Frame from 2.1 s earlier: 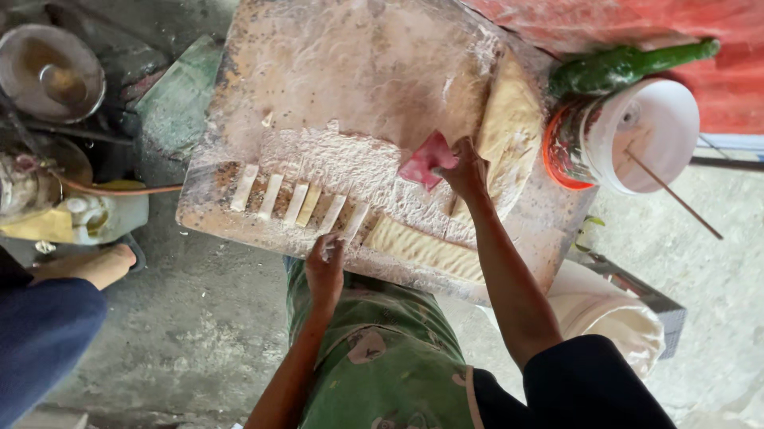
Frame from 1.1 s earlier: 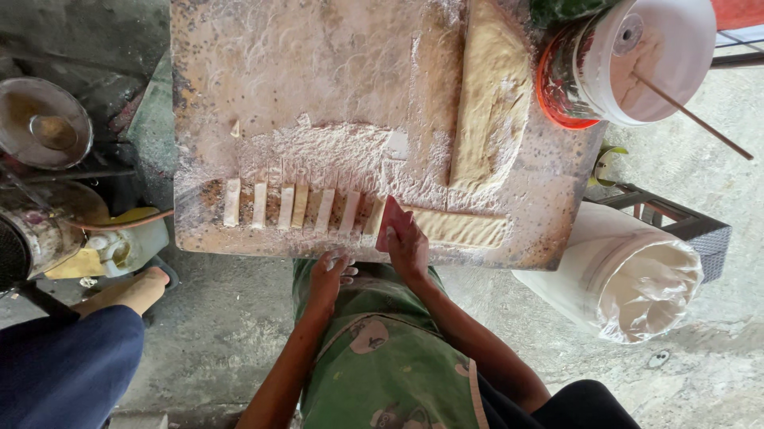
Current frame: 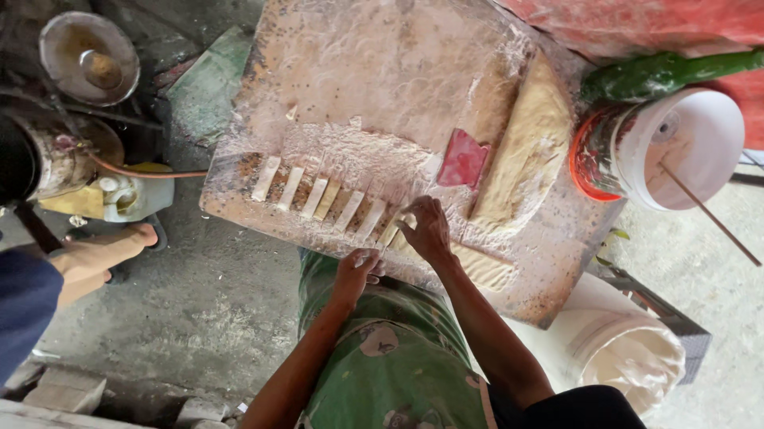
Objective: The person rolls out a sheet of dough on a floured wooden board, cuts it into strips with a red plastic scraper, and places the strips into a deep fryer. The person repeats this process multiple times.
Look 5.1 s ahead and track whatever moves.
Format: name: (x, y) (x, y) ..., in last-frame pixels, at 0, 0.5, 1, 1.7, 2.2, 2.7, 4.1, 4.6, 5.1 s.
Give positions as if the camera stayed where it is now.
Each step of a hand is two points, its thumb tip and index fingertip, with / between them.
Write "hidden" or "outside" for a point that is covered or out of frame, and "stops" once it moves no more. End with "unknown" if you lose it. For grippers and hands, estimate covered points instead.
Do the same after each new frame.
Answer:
thin wooden stick: (710, 214) (710, 214) (710, 214) (710, 214) (710, 214) (722, 206) (384, 225) stops
small dough strip: (390, 230) (364, 233) (334, 202) (329, 200) (341, 198) stops
left hand: (375, 253)/(379, 252) (348, 232)/(354, 235) (318, 209)/(308, 205) (317, 215)/(319, 219) (312, 245)/(311, 245) (337, 230)/(334, 225) (359, 269)/(362, 264) (359, 265)/(363, 263) (359, 262)/(359, 268)
right hand: (399, 224)/(406, 214) (358, 227)/(353, 221) (327, 185)/(330, 178) (327, 188)/(333, 179) (464, 193)/(463, 197) (760, 239)/(752, 232) (408, 189)/(409, 186) (405, 188)/(408, 188) (404, 185)/(411, 190)

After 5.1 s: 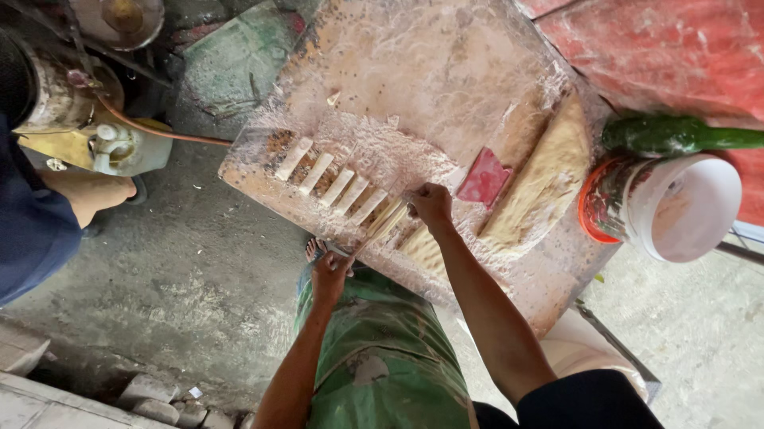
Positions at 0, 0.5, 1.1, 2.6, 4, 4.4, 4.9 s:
thin wooden stick: (380, 226) (367, 219) (357, 207) (349, 196) (334, 194) (315, 183) (312, 177)
left hand: (348, 257)/(346, 263) (340, 252)/(333, 261) (327, 240)/(322, 246) (315, 232)/(313, 240) (301, 228)/(297, 238) (285, 215)/(282, 223) (282, 212)/(279, 219)
right hand: (407, 191)/(413, 198) (401, 180)/(404, 186) (386, 171)/(393, 179) (370, 158)/(375, 166) (363, 157)/(365, 162) (347, 138)/(353, 145) (339, 136)/(343, 144)

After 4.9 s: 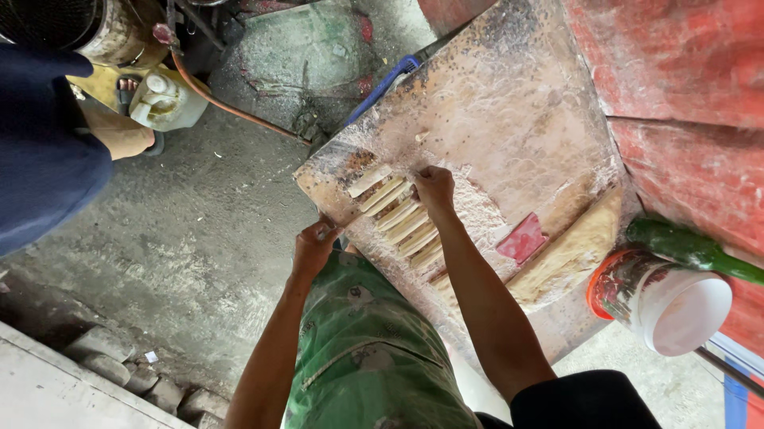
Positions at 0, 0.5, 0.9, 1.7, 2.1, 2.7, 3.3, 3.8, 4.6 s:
thin wooden stick: (374, 205) (373, 203) (364, 186) (362, 188) (361, 186) (384, 189) (398, 87) stops
small dough strip: (369, 180) (369, 180) (369, 180) (369, 180) (369, 180) (369, 180) (369, 180) (369, 180) (391, 163)
left hand: (339, 232)/(332, 236) (340, 235)/(333, 234) (332, 212)/(322, 219) (329, 213)/(319, 224) (324, 211)/(316, 221) (342, 228)/(338, 228) (428, 139)/(421, 119) (436, 164)/(430, 149) (376, 184)/(356, 166)
right hand: (412, 175)/(413, 183) (414, 170)/(418, 181) (408, 153)/(410, 163) (406, 156)/(410, 164) (399, 160)/(407, 172) (428, 163)/(426, 180) (452, 149)/(457, 142) outside (401, 157)/(403, 140)

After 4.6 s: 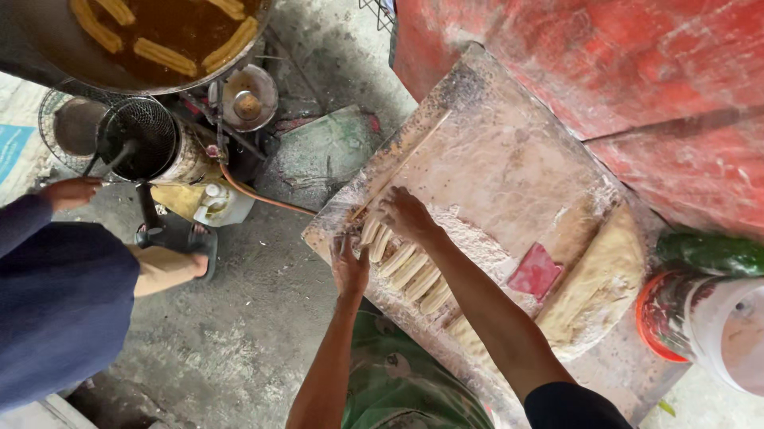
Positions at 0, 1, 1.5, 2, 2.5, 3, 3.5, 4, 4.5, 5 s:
small dough strip: (371, 226) (210, 129) (162, 68) hidden hidden hidden hidden hidden hidden hidden
small dough strip: (381, 242) (381, 242) (381, 242) (338, 229) (280, 178) (188, 69) hidden hidden hidden hidden
small dough strip: (396, 259) (396, 259) (396, 259) (396, 259) (396, 259) (396, 259) (396, 259) (349, 227) (177, 96) hidden
left hand: (365, 248)/(345, 234) (179, 155)/(177, 147) (121, 96)/(114, 87) (333, 239)/(318, 229) (231, 192)/(229, 189) (154, 86)/(152, 78) (282, 219)/(287, 217) (327, 233)/(323, 226) (112, 126)/(110, 117) (112, 97)/(98, 92)
right hand: (382, 220)/(381, 206) (270, 116)/(268, 112) (226, 54)/(219, 39) (350, 219)/(338, 206) (323, 160)/(321, 158) (218, 40)/(228, 46) (318, 184)/(314, 180) (360, 225)/(358, 213) (240, 72)/(240, 68) (196, 44)/(201, 43)

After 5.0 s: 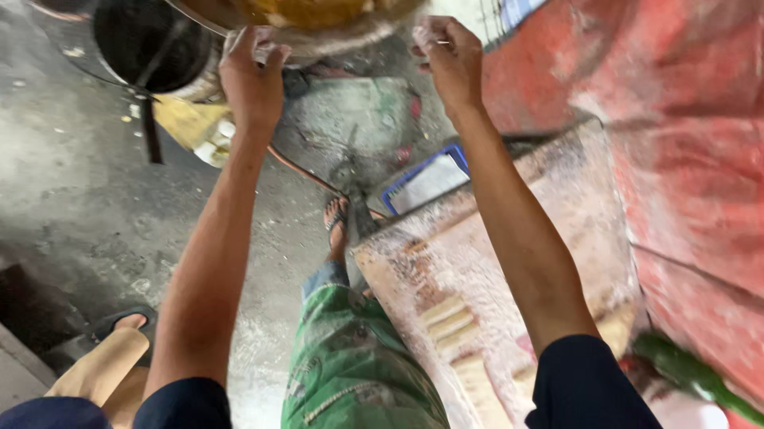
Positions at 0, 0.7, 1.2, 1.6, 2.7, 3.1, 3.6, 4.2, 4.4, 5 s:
small dough strip: (442, 312) (445, 293) (401, 279) (311, 177) hidden hidden hidden hidden hidden hidden
small dough strip: (450, 327) (450, 327) (450, 327) (450, 327) (450, 327) (450, 327) (427, 295) (425, 307) (417, 286) (300, 51)
left hand: (281, 48)/(266, 34) (424, 299)/(418, 286) (381, 285)/(382, 271) (253, 180)/(255, 172) (408, 262)/(411, 241) (437, 243)/(457, 231) (408, 289)/(406, 267) (407, 311)/(406, 293) (397, 284)/(399, 275) (237, 60)/(239, 47)
right hand: (421, 34)/(420, 29) (459, 293)/(459, 281) (405, 283)/(401, 262) (375, 170)/(372, 161) (467, 254)/(491, 250) (471, 257)/(472, 248) (434, 286)/(437, 273) (436, 309)/(437, 293) (433, 286)/(431, 272) (390, 58)/(393, 49)

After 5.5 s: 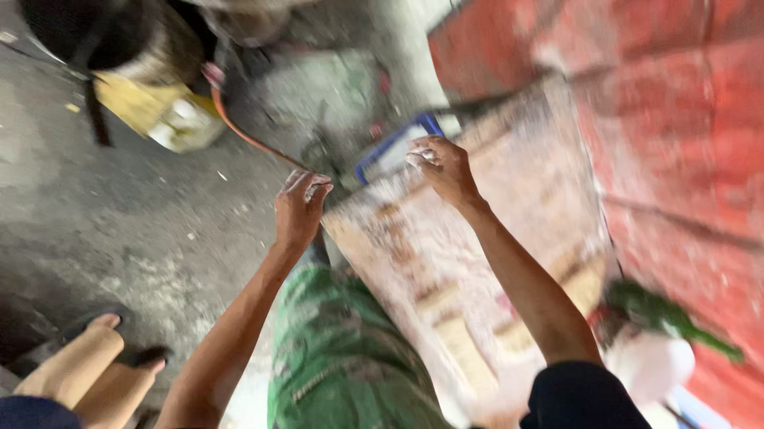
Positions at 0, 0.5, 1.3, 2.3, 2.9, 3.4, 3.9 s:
red plastic scraper: (504, 304) (504, 304) (504, 304) (520, 314) (560, 367) (500, 408) (484, 383)
small dough strip: (437, 296) (462, 313) (270, 55) hidden hidden hidden hidden
left hand: (326, 188)/(323, 182) (420, 309)/(421, 292) (215, 85)/(213, 73) (359, 275)/(361, 267) (467, 344)/(472, 329) (464, 340)/(467, 329) (431, 303)/(433, 294)
right hand: (413, 161)/(414, 149) (457, 302)/(454, 289) (394, 96)/(390, 84) (490, 308)/(513, 299) (530, 342)/(542, 338) (467, 377)/(466, 374) (452, 359)/(452, 358)

